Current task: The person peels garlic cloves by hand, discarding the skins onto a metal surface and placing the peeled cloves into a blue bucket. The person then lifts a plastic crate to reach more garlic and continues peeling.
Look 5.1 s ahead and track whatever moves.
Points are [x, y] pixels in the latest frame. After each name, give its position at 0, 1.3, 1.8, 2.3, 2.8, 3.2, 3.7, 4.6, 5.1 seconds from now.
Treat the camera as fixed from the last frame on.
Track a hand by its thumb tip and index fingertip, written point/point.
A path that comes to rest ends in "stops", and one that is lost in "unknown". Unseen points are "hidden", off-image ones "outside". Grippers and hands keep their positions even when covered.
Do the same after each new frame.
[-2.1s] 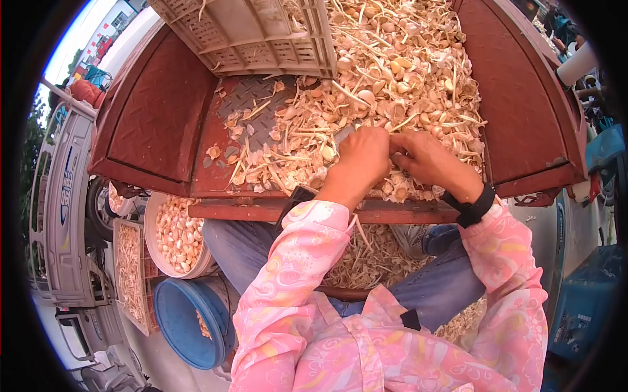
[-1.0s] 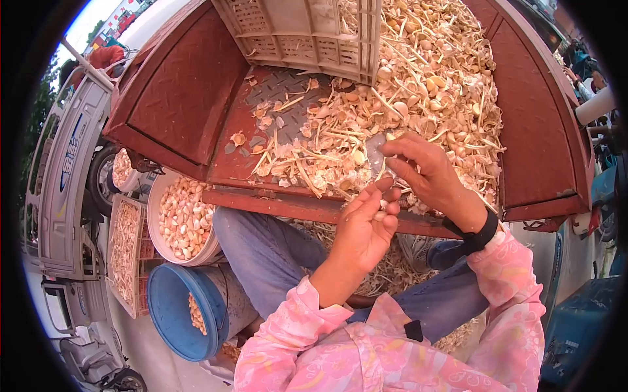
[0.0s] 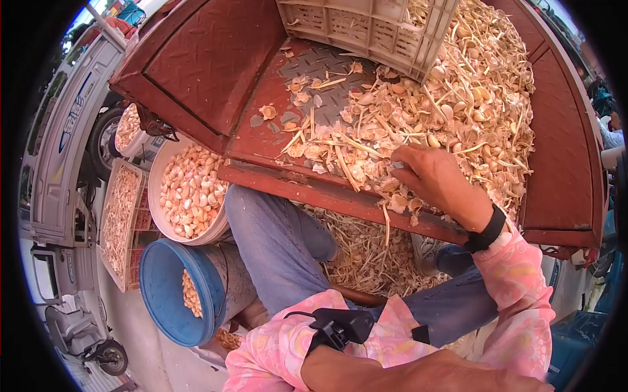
cream garlic clove: hidden [437, 141] [437, 141] [437, 141] [428, 156] [420, 170] [407, 189] hidden hidden
pale garlic clove: hidden hidden hidden [446, 177] [474, 161] [464, 159] [451, 156] hidden hidden
right hand: [402, 171]/[405, 163] [423, 210]/[430, 199] [443, 171]/[447, 165] [446, 187]/[443, 180] [469, 165]/[464, 162] [449, 140]/[444, 136] [433, 163]/[438, 154] [461, 161]/[460, 154] [450, 174]/[453, 161]

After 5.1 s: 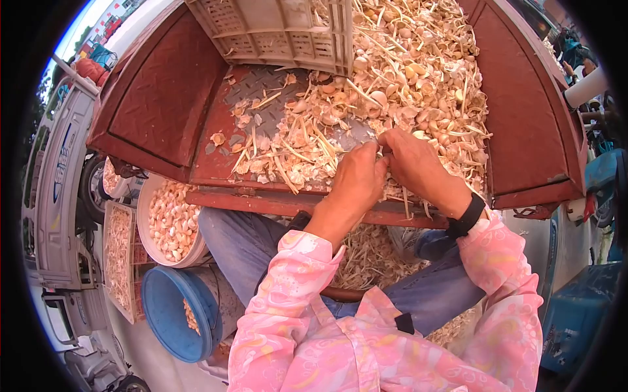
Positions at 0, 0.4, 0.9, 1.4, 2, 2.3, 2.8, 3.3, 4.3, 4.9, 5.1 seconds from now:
small white garlic clove: hidden hidden hidden [372, 160] [395, 154] hidden hidden hidden hidden hidden hidden
small cream garlic clove: hidden hidden hidden hidden hidden hidden hidden hidden [404, 170] [414, 190] hidden
left hand: [382, 160]/[377, 145] [390, 174]/[385, 157] [385, 169]/[390, 158] [373, 166]/[372, 158] [389, 154]/[401, 153] [293, 163]/[312, 162] [165, 218]/[163, 212] [384, 127]/[385, 118] [404, 176]/[404, 158] [410, 190]/[411, 181] [409, 145]/[408, 138]
right hand: [388, 157]/[387, 144] [408, 159]/[404, 151] [399, 165]/[404, 160] [397, 131]/[400, 127] [391, 163]/[387, 147] [415, 133]/[409, 115] [415, 141]/[409, 133] [413, 171]/[407, 137] [416, 174]/[415, 166] [420, 173]/[427, 169] [438, 127]/[438, 126]

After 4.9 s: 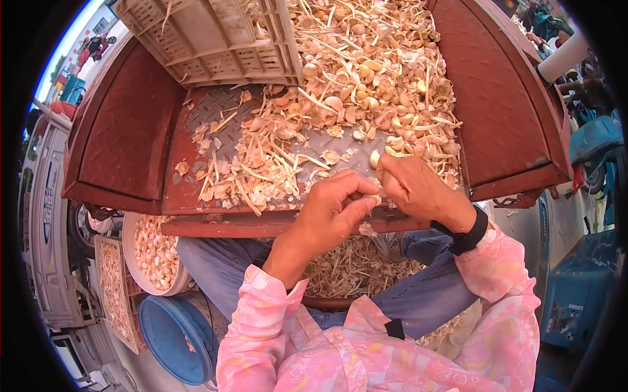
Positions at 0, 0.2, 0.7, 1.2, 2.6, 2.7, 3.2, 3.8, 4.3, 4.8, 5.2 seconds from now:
plump cream garlic clove: [375, 159] [375, 159] [375, 159] [375, 159] [365, 159] [361, 157] [358, 166] [354, 182] hidden hidden hidden
left hand: [370, 199]/[372, 190] [367, 151]/[365, 143] [357, 141]/[357, 134] [352, 137]/[352, 136] [359, 173]/[357, 156] [365, 167]/[363, 151] [357, 170]/[358, 164] [352, 178]/[352, 165] [302, 177]/[313, 170] [352, 168]/[353, 156] [361, 167]/[358, 162]
right hand: [381, 178]/[390, 173] [398, 125]/[399, 123] [396, 149]/[390, 139] [418, 141]/[415, 148] [383, 160]/[388, 152] [380, 162]/[385, 152] [365, 179]/[363, 163] [359, 181]/[368, 176] [397, 158]/[402, 152] [370, 169]/[364, 154] [356, 158]/[366, 164]

